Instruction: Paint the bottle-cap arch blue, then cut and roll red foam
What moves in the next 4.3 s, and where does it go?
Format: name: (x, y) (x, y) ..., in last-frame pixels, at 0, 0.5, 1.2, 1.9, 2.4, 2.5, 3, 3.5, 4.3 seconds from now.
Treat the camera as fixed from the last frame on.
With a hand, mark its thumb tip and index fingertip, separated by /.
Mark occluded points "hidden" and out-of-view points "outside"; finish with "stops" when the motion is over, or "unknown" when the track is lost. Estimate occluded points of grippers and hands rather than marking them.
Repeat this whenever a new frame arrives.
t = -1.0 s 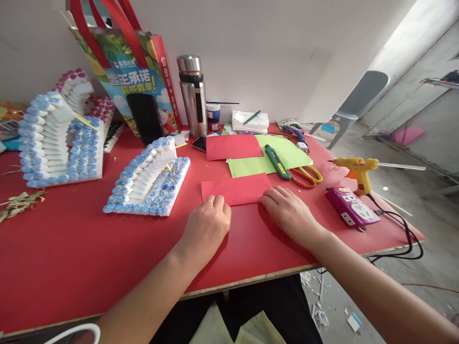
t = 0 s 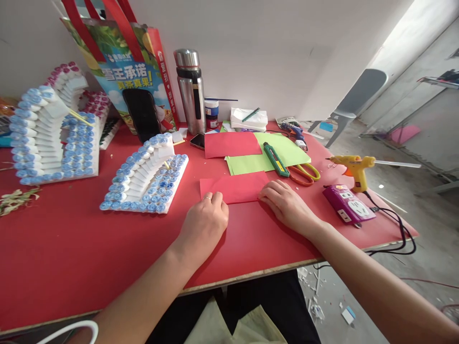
left hand: (208, 210)/(216, 213) (209, 209)/(216, 214) (206, 211)/(216, 216) (208, 209)/(216, 215) (207, 210)/(215, 216) (206, 210)/(216, 216) (220, 210)/(243, 197) (229, 211)/(255, 197) (224, 204)/(224, 210)
right hand: (266, 197)/(262, 202) (263, 196)/(264, 201) (270, 200)/(263, 204) (268, 198)/(265, 203) (269, 197)/(265, 202) (270, 197)/(265, 201) (267, 196)/(266, 201) (269, 197)/(266, 200) (271, 200)/(271, 204)

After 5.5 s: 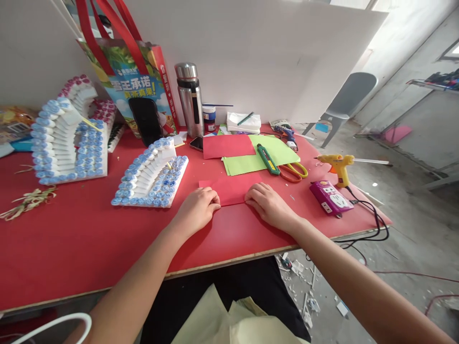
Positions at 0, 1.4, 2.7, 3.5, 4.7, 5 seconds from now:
left hand: (218, 204)/(217, 209) (203, 204)/(208, 205) (209, 209)/(216, 218) (211, 200)/(216, 203) (222, 215)/(229, 205) (215, 201)/(217, 206)
right hand: (249, 199)/(248, 204) (257, 195)/(257, 199) (257, 201)/(250, 206) (254, 195)/(253, 200) (252, 192)/(255, 196) (251, 191)/(254, 195)

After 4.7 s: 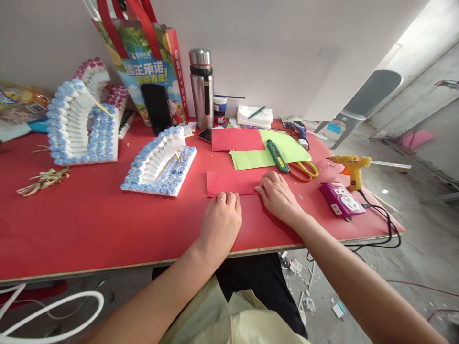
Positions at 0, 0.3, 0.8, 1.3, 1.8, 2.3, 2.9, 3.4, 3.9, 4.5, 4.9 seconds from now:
red foam sheet: (239, 182) (240, 182) (240, 183) (240, 182) (240, 182) (241, 181) (240, 182) (241, 180) (242, 180) (245, 174) (238, 176)
left hand: (227, 207)/(235, 198) (221, 192)/(223, 198) (221, 192)/(221, 198) (217, 192)/(222, 196) (219, 195)/(229, 199) (221, 193)/(227, 199) (221, 192)/(222, 197) (221, 192)/(227, 198) (216, 196)/(222, 203) (226, 169)/(230, 173) (232, 166)/(226, 173)
right hand: (258, 187)/(261, 191) (258, 186)/(261, 190) (258, 186)/(261, 190) (258, 187)/(262, 190) (260, 185)/(264, 189) (266, 188)/(261, 192) (264, 191)/(265, 194) (262, 186)/(264, 189) (270, 195)/(265, 201) (263, 173)/(259, 176) (246, 167)/(251, 172)

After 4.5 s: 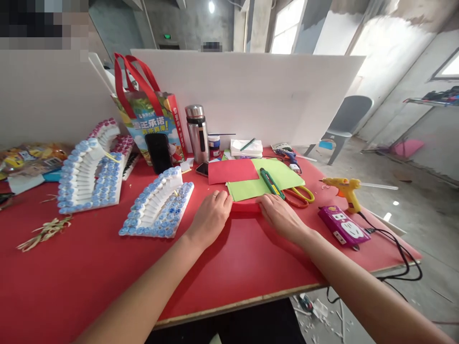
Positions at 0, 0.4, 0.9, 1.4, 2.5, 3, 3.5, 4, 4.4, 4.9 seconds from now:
red foam sheet: (243, 207) (236, 210) (226, 222) (232, 228) (243, 220) (242, 190) (226, 188) (222, 194) (234, 190) (228, 185)
left hand: (224, 204)/(229, 208) (230, 201)/(224, 209) (223, 201)/(215, 211) (229, 205)/(220, 217) (227, 201)/(212, 212) (225, 190)/(228, 186) (221, 188)/(219, 192) (222, 190)/(219, 191) stops
right hand: (261, 205)/(257, 208) (242, 201)/(249, 205) (228, 201)/(235, 205) (234, 207)/(242, 212) (242, 202)/(245, 207) (235, 200)/(236, 204) (229, 208)/(229, 212) (225, 201)/(227, 211) (233, 207)/(237, 210) (229, 203)/(232, 209)

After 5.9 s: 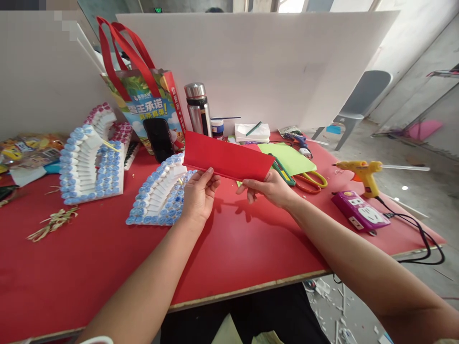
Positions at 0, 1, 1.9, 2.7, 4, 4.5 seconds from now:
red foam sheet: (227, 159) (225, 159) (221, 181) (223, 159) (219, 167) (218, 169)
left hand: (216, 170)/(209, 174) (219, 171)/(214, 169) (213, 176)/(214, 175) (218, 170)/(217, 172) (204, 169)/(201, 171) (206, 173)/(201, 170)
right hand: (246, 182)/(243, 187) (249, 175)/(250, 179) (245, 187)/(237, 182) (247, 177)/(246, 181) (248, 183)/(242, 182) (250, 178)/(243, 174)

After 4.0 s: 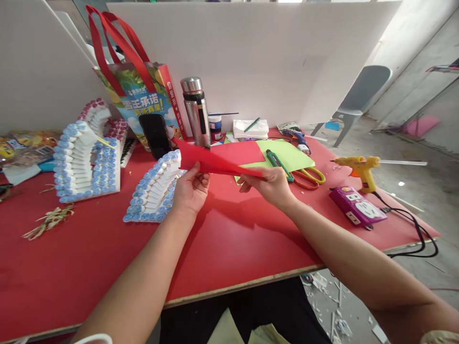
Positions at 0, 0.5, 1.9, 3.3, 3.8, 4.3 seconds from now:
red foam sheet: (217, 163) (215, 165) (209, 196) (209, 178) (212, 176) (214, 167)
left hand: (202, 166)/(198, 168) (204, 170)/(198, 167) (203, 169)/(201, 170) (210, 159)/(210, 151) (211, 161)/(211, 153) (216, 157)/(213, 151)
right hand: (246, 180)/(240, 178) (248, 175)/(241, 171) (217, 197)/(230, 204) (218, 180)/(230, 193) (221, 178)/(230, 193) (220, 176)/(233, 190)

